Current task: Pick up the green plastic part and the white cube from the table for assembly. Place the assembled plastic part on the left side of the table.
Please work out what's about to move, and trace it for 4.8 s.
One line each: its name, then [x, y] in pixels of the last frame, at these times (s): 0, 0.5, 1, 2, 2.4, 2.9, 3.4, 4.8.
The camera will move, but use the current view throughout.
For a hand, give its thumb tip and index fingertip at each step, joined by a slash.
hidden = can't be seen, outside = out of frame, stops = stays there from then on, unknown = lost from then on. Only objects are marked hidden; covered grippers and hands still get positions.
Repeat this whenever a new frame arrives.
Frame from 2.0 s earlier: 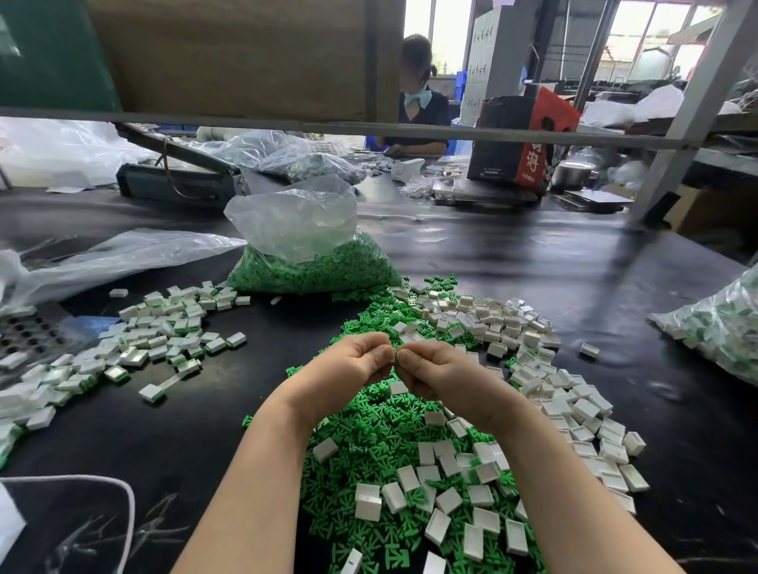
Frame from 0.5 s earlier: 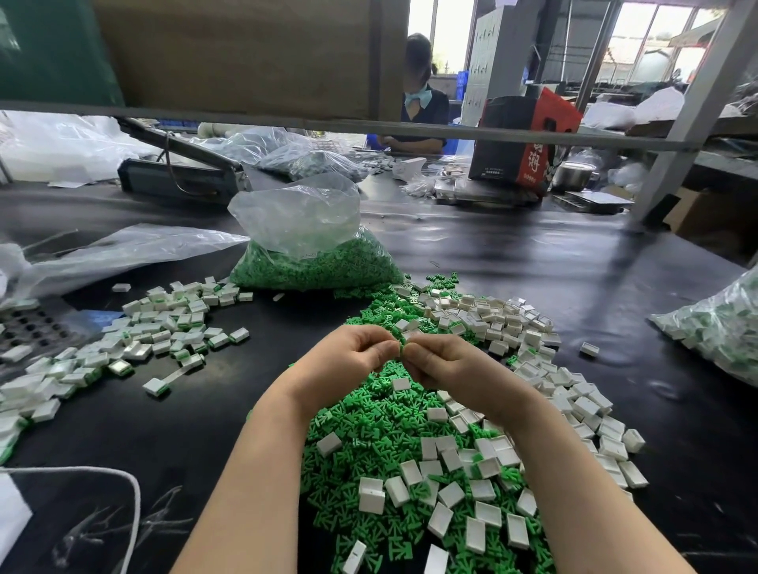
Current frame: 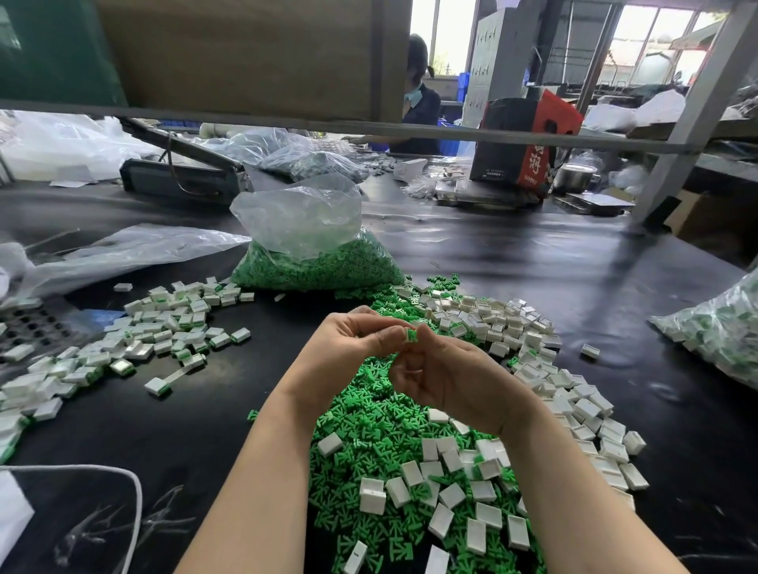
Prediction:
white plastic cube: [403, 330] [406, 330] [407, 331] [411, 327] [407, 335] hidden hidden [209, 349]
left hand: [407, 334]/[418, 326] [406, 336]/[417, 330] [409, 336]/[419, 329] [408, 330]/[417, 324] [409, 333]/[416, 333] [406, 340]/[409, 346] [385, 322]/[391, 333] [416, 386]/[410, 376]
right hand: [414, 327]/[377, 346] [416, 323]/[385, 348] [419, 321]/[384, 342] [424, 306]/[388, 337] [407, 325]/[383, 339] [399, 333]/[380, 343] [404, 321]/[393, 363] [438, 347]/[432, 345]

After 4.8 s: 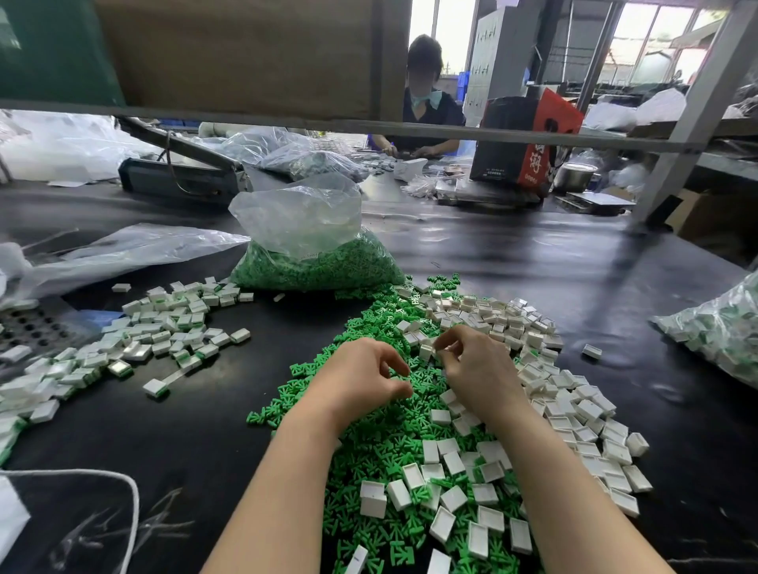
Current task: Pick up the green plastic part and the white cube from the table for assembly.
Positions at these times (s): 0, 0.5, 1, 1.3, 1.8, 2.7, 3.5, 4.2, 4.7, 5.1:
white plastic cube: hidden [399, 341] [399, 323] [396, 321] [396, 318] [394, 323] [396, 325] [402, 329] [403, 349] [402, 353]
green plastic clip: hidden hidden hidden [416, 314] [415, 316] [404, 326] [410, 323] [410, 335] [408, 351] [405, 356]
left hand: [417, 387]/[411, 377] [405, 340]/[399, 334] [393, 321]/[407, 326] [398, 322]/[402, 321] [399, 319]/[399, 317] [397, 320]/[389, 316] [400, 326]/[394, 323] [400, 333]/[393, 331] [403, 348]/[399, 368] [401, 358]/[398, 375]
right hand: [439, 347]/[433, 346] [429, 336]/[421, 328] [423, 328]/[423, 321] [421, 326]/[417, 306] [418, 325]/[421, 314] [424, 320]/[427, 318] [413, 325]/[411, 319] [412, 331]/[411, 334] [410, 346]/[418, 376] [405, 358]/[421, 385]

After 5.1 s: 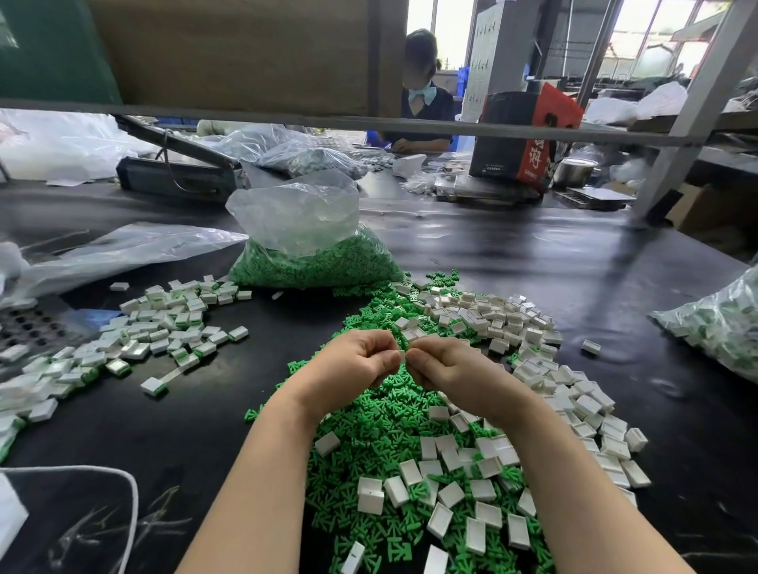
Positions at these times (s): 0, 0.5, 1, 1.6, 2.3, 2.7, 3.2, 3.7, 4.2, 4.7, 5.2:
white plastic cube: [400, 350] [399, 355] [402, 358] [400, 366] [398, 357] [398, 359] [396, 357] [403, 343] stops
left hand: [398, 355]/[396, 372] [400, 354]/[393, 371] [405, 354]/[391, 375] [402, 365]/[388, 376] [402, 355]/[392, 371] [401, 361]/[388, 375] [397, 359]/[401, 362] [403, 344]/[408, 347] stops
right hand: [402, 354]/[418, 381] [401, 352]/[407, 386] [405, 358]/[414, 381] [398, 366]/[410, 388] [400, 355]/[413, 389] [400, 362]/[417, 385] [398, 354]/[413, 389] [410, 327]/[373, 366] [407, 328]/[386, 355] [406, 328]/[386, 352] [409, 323]/[386, 357]

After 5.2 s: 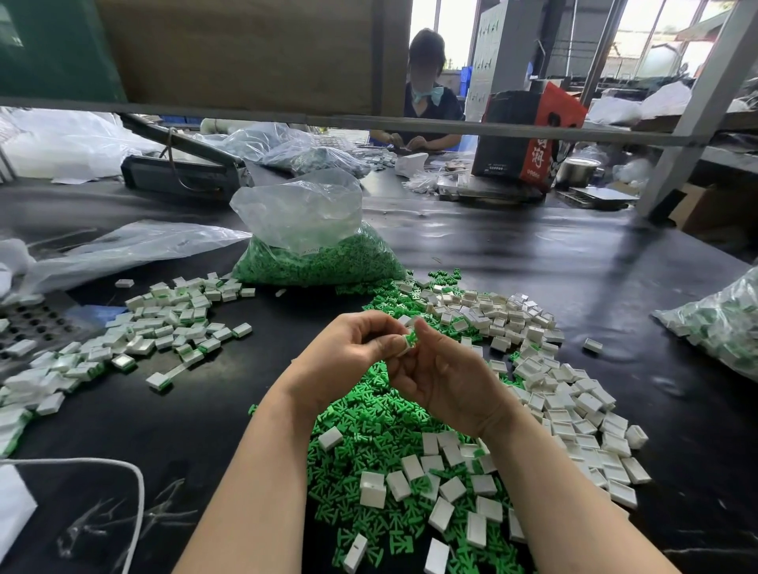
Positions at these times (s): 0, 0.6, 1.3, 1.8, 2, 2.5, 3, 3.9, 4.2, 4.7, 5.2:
left hand: [406, 340]/[413, 342] [406, 343]/[414, 345] [394, 336]/[403, 341] [394, 335]/[391, 353] [399, 336]/[398, 355] [402, 344]/[398, 364] [404, 339]/[413, 334] [409, 324]/[412, 324] [404, 326]/[411, 324] [406, 330]/[413, 330] [404, 336]/[409, 335]
right hand: [412, 319]/[389, 353] [409, 323]/[392, 349] [404, 332]/[409, 364] [404, 337]/[412, 364] [408, 339]/[417, 367] [400, 349]/[415, 373] [406, 330]/[411, 371] [416, 317]/[383, 338] [412, 318]/[384, 335] [405, 320]/[387, 338] [406, 323]/[395, 355]

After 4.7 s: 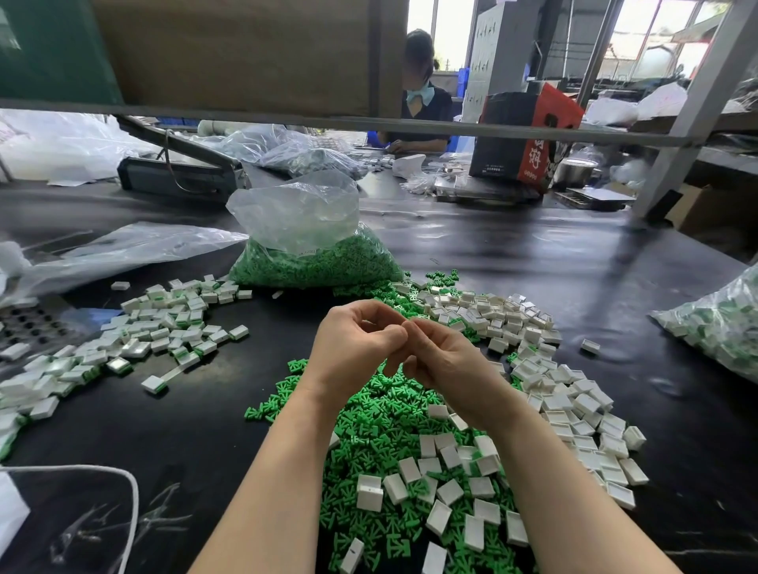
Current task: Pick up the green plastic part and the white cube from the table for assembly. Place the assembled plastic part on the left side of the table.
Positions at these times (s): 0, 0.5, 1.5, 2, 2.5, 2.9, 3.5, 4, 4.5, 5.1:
white plastic cube: hidden hidden [371, 337] [271, 357] [172, 377] stops
white plastic cube: hidden hidden hidden hidden [423, 348] [419, 345] [390, 323] [372, 313] [395, 322] [390, 317]
green plastic clip: hidden hidden hidden hidden hidden hidden [402, 373] [403, 360] [413, 320] [401, 325]
left hand: [403, 332]/[410, 331] [401, 338]/[406, 337] [374, 324]/[378, 327] [200, 347]/[208, 332] [304, 304]/[320, 302] [380, 331]/[385, 322] [391, 322]/[393, 317] [377, 317]/[378, 309] [406, 328]/[398, 317] [401, 322]/[396, 315]
right hand: [402, 322]/[384, 340] [403, 325]/[392, 357] [401, 317]/[392, 366] [476, 334]/[478, 336] [421, 343]/[417, 324] [417, 337]/[413, 331] [398, 378]/[394, 363] [405, 357]/[399, 354] [411, 313]/[415, 305] [404, 327]/[401, 320]

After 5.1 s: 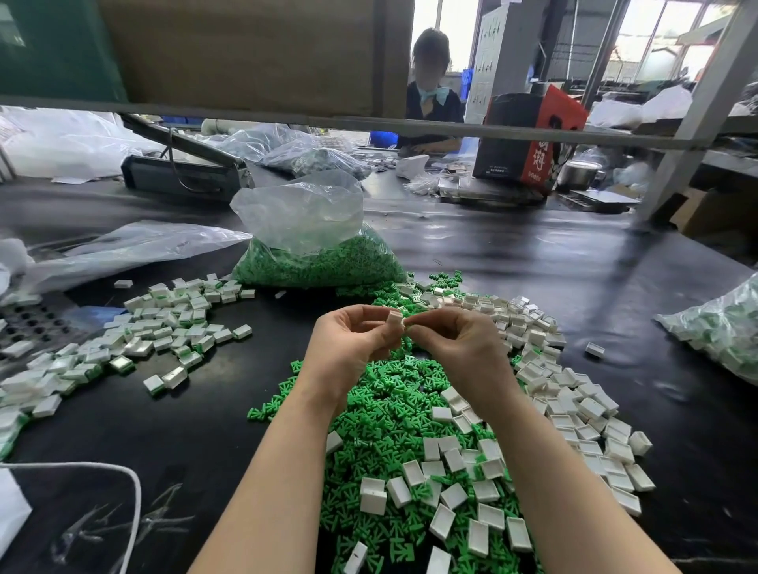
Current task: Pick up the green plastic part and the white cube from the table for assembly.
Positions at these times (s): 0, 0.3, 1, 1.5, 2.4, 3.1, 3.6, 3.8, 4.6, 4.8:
white plastic cube: [394, 318] [399, 319] [403, 335] [401, 338] [398, 343] [411, 325] [410, 323] [410, 323] [404, 322] hidden
green plastic clip: [405, 327] [409, 313] [409, 329] [406, 343] [404, 337] [416, 323] [415, 321] [415, 321] [409, 322] hidden
left hand: [405, 324]/[400, 316] [407, 322]/[407, 313] [401, 334]/[409, 327] [403, 344]/[400, 362] [398, 341]/[405, 338] [410, 325]/[416, 320] [410, 323]/[418, 320] [409, 322]/[417, 318] [404, 324]/[411, 325] [403, 330]/[410, 332]
right hand: [408, 329]/[405, 322] [416, 315]/[414, 306] [409, 339]/[410, 360] [406, 347]/[412, 367] [398, 348]/[405, 368] [420, 303]/[391, 335] [421, 306]/[395, 333] [422, 306]/[395, 333] [412, 309]/[383, 332] [398, 321]/[376, 333]

